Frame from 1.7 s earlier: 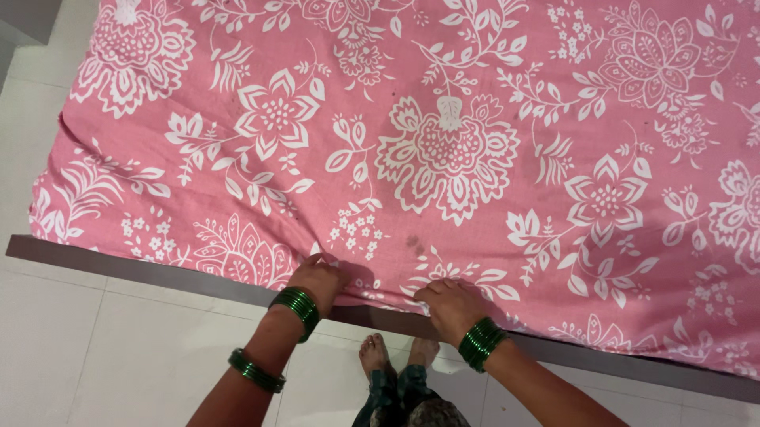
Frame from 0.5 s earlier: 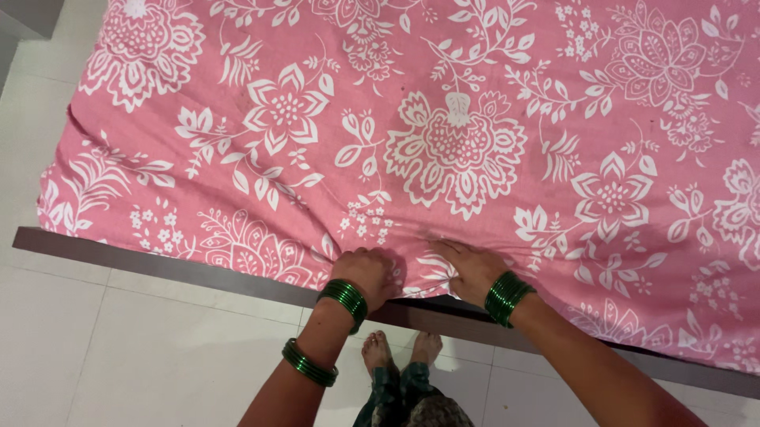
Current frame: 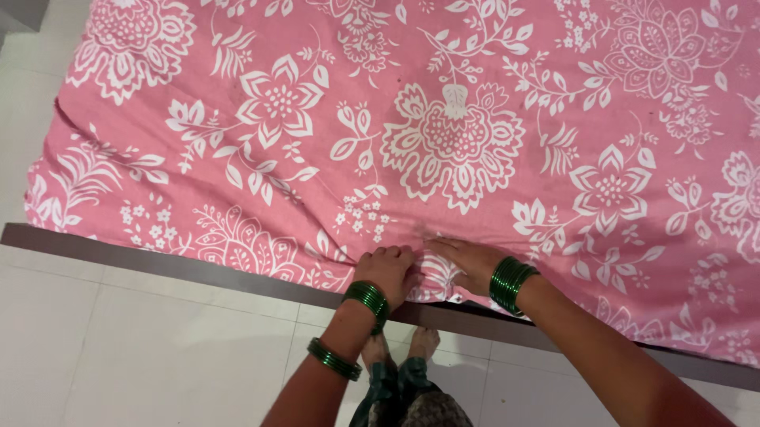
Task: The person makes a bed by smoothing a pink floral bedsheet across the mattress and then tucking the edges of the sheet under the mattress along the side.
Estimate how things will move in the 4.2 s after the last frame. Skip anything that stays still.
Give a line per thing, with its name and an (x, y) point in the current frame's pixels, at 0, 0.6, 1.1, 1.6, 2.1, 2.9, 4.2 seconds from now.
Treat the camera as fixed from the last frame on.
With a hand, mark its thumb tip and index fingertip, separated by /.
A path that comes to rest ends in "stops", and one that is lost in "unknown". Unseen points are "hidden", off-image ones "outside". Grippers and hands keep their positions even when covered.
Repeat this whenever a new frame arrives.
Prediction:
pink floral bedsheet: (410, 142) (410, 149) (413, 155) (423, 160) (428, 159) (434, 177) (506, 218)
left hand: (419, 282)/(413, 251) (433, 300)/(441, 251) (463, 290)/(457, 240) (460, 280)/(468, 237) (502, 277)/(499, 260) (498, 285)/(518, 255) (523, 300)/(554, 268)
right hand: (459, 280)/(427, 240) (491, 291)/(463, 243) (494, 281)/(470, 233) (495, 314)/(487, 295) (486, 312)/(484, 302) (450, 280)/(454, 260) (537, 319)/(538, 302)

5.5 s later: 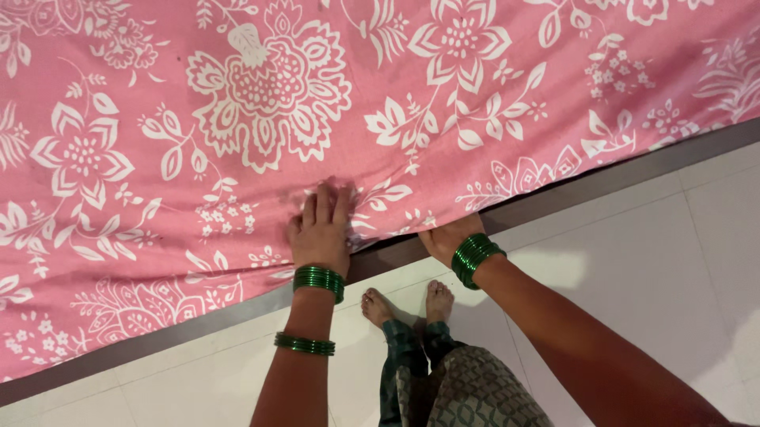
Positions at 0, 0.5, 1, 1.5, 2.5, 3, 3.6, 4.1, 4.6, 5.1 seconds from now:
pink floral bedsheet: (350, 125) (356, 125) (370, 124) (314, 130) (289, 116) (246, 3) outside (278, 126) (300, 106) (293, 98)
left hand: (339, 235)/(345, 187) (392, 249)/(395, 181) (413, 211)/(423, 171) (358, 251)/(339, 200) (275, 256)/(285, 209) (272, 281)/(278, 263) (269, 243)/(277, 235) (280, 272)/(289, 268) (283, 264)/(293, 257) (308, 264)/(302, 227)
right hand: (419, 222)/(419, 199) (440, 227)/(439, 216) (385, 256)/(382, 248) (349, 254)/(348, 234) (336, 276)/(341, 268) (328, 254)/(326, 249) (337, 243)/(334, 239) (355, 256)/(336, 256) (339, 255)/(330, 250) (331, 230)/(309, 205)

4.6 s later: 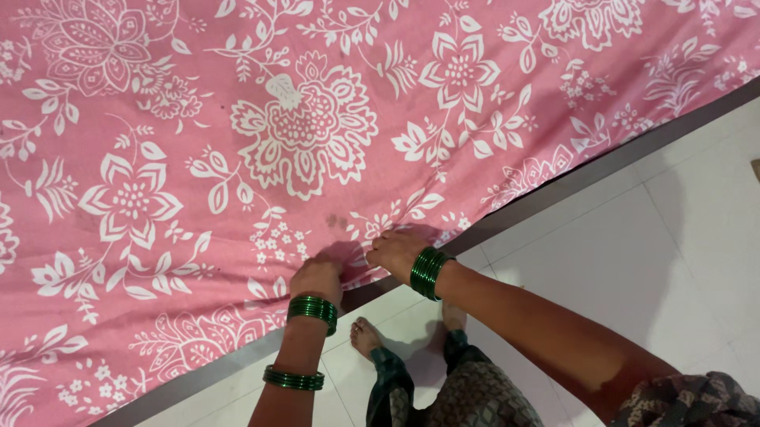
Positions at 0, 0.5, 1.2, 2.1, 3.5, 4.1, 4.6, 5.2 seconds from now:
pink floral bedsheet: (338, 136) (330, 130) (315, 129) (309, 133) (331, 132) (353, 160) (351, 186) (365, 192)
left hand: (334, 278)/(340, 272) (356, 275)/(345, 243) (315, 288)/(313, 280) (352, 255)/(325, 215) (370, 249)/(366, 204) (382, 253)/(369, 208) (376, 259)/(369, 213) (385, 249)/(404, 211)
right hand: (385, 261)/(375, 259) (372, 242)/(349, 222) (392, 259)/(357, 232) (371, 225)/(328, 194) (462, 228)/(461, 212) (464, 226)/(467, 216) (471, 224)/(473, 218) (478, 221)/(479, 214)

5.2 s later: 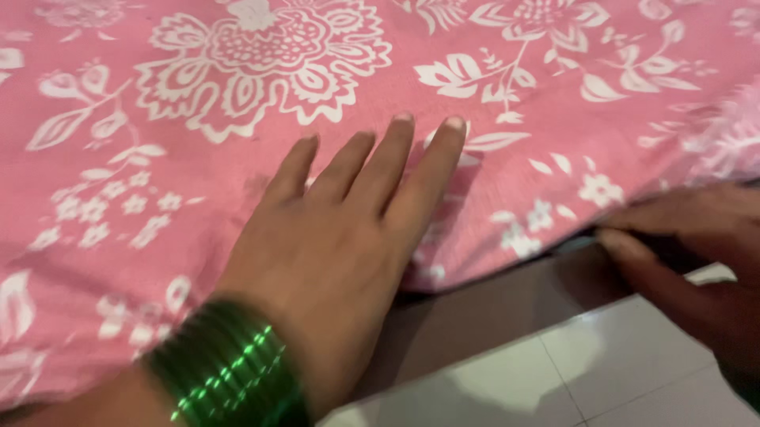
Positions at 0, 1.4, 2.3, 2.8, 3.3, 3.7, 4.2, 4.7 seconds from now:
pink floral bedsheet: (344, 119) outside outside outside outside outside outside outside
left hand: (375, 276)/(433, 128) (286, 302)/(257, 130) (196, 399)/(199, 174) (294, 211)/(299, 76) (279, 195)/(294, 61) (314, 308)/(367, 234) (575, 184)/(524, 71) (686, 257)/(602, 163)
right hand: (619, 252)/(619, 232) (424, 208)/(317, 115) (440, 236)/(328, 162) (474, 290)/(399, 239) (448, 235)/(430, 193) (505, 230)/(491, 210) (597, 214)/(584, 200) (625, 173)/(602, 121)

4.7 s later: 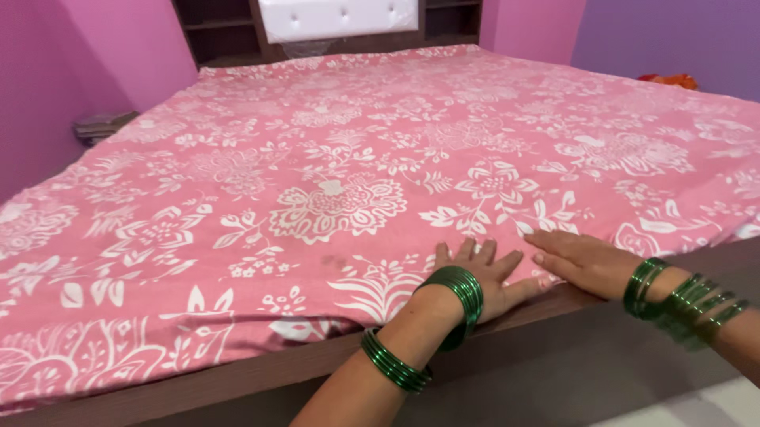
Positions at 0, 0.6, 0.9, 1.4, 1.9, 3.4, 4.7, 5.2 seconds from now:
pink floral bedsheet: (374, 166) (353, 153) (337, 149) (306, 155) (289, 156) (279, 166) (270, 169) (265, 165)
left hand: (546, 287)/(516, 250) (434, 298)/(401, 256) (364, 300)/(339, 263) (283, 343)/(300, 286) (249, 345)/(281, 269) (267, 343)/(256, 267) (245, 340)/(239, 260) (160, 316)/(219, 269)
right hand: (537, 259)/(527, 233) (529, 247)/(529, 222) (466, 255)/(466, 233) (355, 304)/(352, 271) (308, 345)/(277, 288) (308, 297)/(276, 260) (293, 279)/(297, 270) (289, 248)/(298, 245)

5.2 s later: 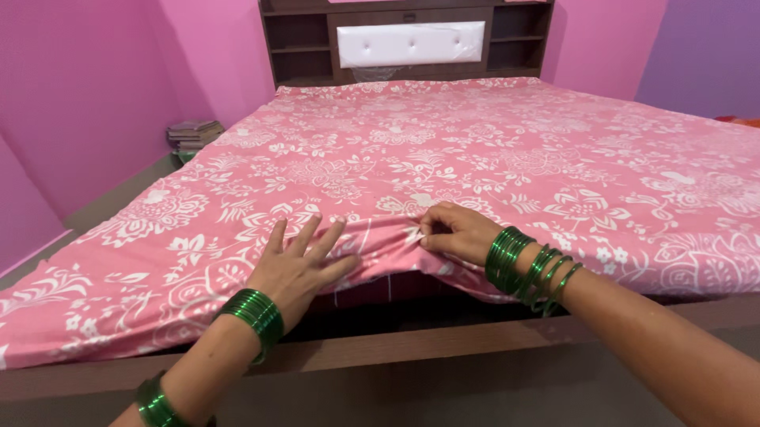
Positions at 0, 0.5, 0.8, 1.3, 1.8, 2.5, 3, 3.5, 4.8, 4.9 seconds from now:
pink floral bedsheet: (410, 172) (414, 168) (410, 169) (408, 170) (412, 168) (417, 181) (417, 182) (411, 183) (412, 188) (413, 190)
left hand: (313, 288)/(360, 255) (317, 271)/(352, 249) (319, 308)/(334, 298) (344, 290)/(346, 273) (326, 265)/(341, 226) (359, 271)/(348, 236) (351, 277)/(352, 235) (348, 320)/(392, 277) (432, 307)/(420, 272) (427, 311)/(425, 282)
right hand: (421, 243)/(426, 243) (420, 294)/(409, 283) (424, 269)/(415, 264) (429, 301)/(413, 280) (421, 309)/(423, 298) (421, 309)/(408, 300) (433, 295)/(409, 218) (458, 320)/(421, 276) (485, 280)/(476, 254) (491, 290)/(479, 263)

